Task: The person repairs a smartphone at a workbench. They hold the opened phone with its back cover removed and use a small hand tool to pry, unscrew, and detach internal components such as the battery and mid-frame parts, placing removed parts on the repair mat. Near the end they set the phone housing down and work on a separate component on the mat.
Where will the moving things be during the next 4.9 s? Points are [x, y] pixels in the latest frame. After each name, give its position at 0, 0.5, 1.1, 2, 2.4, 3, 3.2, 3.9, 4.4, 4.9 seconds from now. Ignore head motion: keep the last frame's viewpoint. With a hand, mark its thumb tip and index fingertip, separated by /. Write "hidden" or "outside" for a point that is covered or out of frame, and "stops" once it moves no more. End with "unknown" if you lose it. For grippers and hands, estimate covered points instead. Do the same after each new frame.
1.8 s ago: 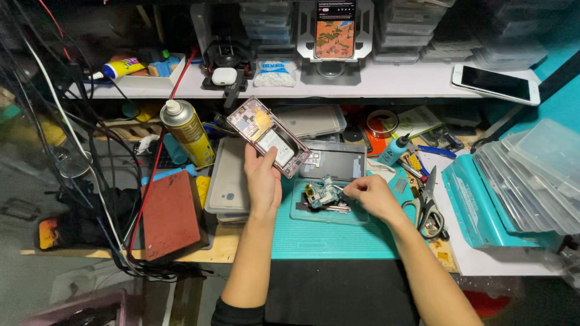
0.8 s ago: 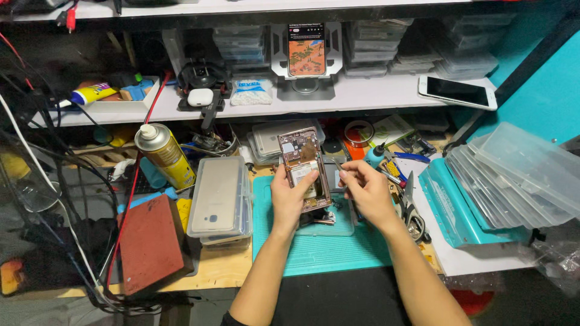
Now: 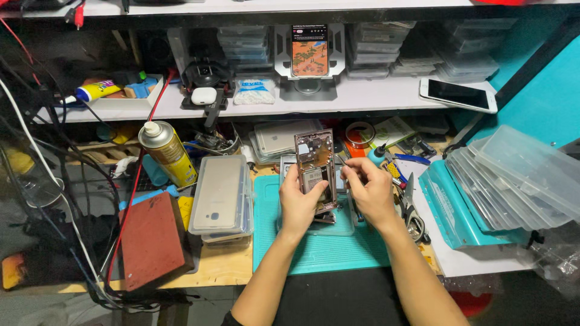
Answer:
opened pink phone housing: [316, 170] [313, 172] [308, 169] [300, 156] [296, 154] [288, 161] [303, 163] [302, 162] [283, 162] [289, 156]
phone battery: [314, 181] [310, 183] [311, 180] [303, 168] [303, 165] [292, 173] [309, 173] [307, 173] [287, 171] [295, 166]
metal tweezers: [347, 160] [350, 161] [344, 178] [355, 176] [343, 177] [321, 220] stops
left hand: [326, 181]/[315, 166] [323, 181]/[313, 163] [304, 169]/[307, 162] [303, 173]/[295, 150] [278, 163]/[297, 149] [272, 167]/[294, 152] [289, 167]/[312, 157] [289, 169]/[310, 161] [266, 169]/[290, 155] [277, 170]/[299, 148]
right hand: [345, 169]/[345, 164] [347, 165]/[351, 160] [323, 185]/[330, 183] [338, 177]/[338, 170] [339, 183]/[337, 168] [327, 199]/[331, 192] [372, 188]/[375, 183] [349, 205]/[352, 204] [349, 205]/[360, 203] [346, 182]/[350, 173]

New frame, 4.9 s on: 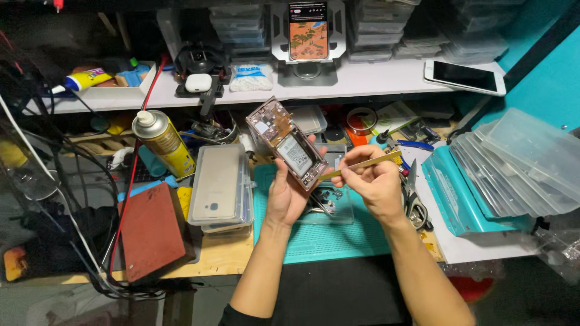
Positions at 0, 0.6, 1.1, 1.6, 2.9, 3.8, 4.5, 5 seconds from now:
opened pink phone housing: [288, 144] [291, 145] [286, 144] [283, 145] [245, 157] [245, 158] [272, 156] [301, 161]
phone battery: [295, 155] [301, 156] [298, 156] [317, 138] hidden [299, 211] stops
flat metal pry tool: [362, 165] [345, 168] [329, 185] hidden [336, 154] [308, 188] [358, 168] [338, 164]
left hand: [277, 159]/[299, 136] [289, 168]/[300, 138] [293, 166]/[290, 142] [294, 168]/[290, 145] [230, 171]/[258, 151] [230, 172]/[259, 152] [250, 165]/[281, 154] [287, 170]/[301, 163]
right hand: [347, 170]/[351, 161] [322, 173]/[319, 167] [313, 181]/[309, 171] [314, 182]/[311, 171] [339, 163]/[351, 164] [308, 192]/[311, 190] [364, 184]/[367, 181] [329, 174]/[325, 178]

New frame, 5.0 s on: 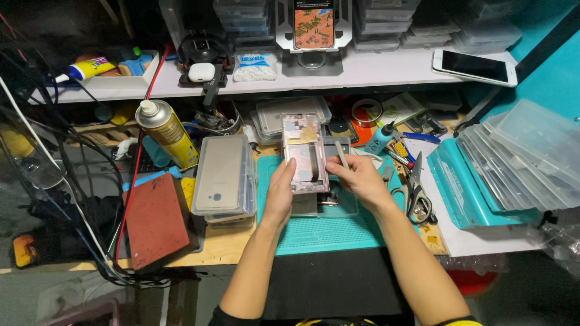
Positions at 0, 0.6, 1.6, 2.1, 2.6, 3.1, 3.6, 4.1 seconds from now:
opened pink phone housing: [304, 153] [349, 143] [331, 153] [336, 144] [319, 192] [322, 196] stops
phone battery: [304, 205] [308, 203] [335, 196] [335, 196] hidden hidden hidden hidden
flat metal pry tool: [342, 156] [380, 144] [362, 143] hidden hidden hidden [329, 153] [337, 144]
left hand: [291, 162]/[305, 155] [305, 200]/[304, 187] [314, 153]/[321, 149] [306, 151]/[303, 136] [281, 186]/[271, 170] [294, 196]/[288, 175] [297, 169]/[299, 154] [297, 166]/[302, 163]
right hand: [332, 166]/[329, 170] [369, 152]/[366, 154] [357, 155]/[347, 154] [359, 149]/[333, 148] [335, 209]/[328, 187] [337, 200]/[334, 184] [334, 166]/[335, 141] [335, 152]/[338, 144]

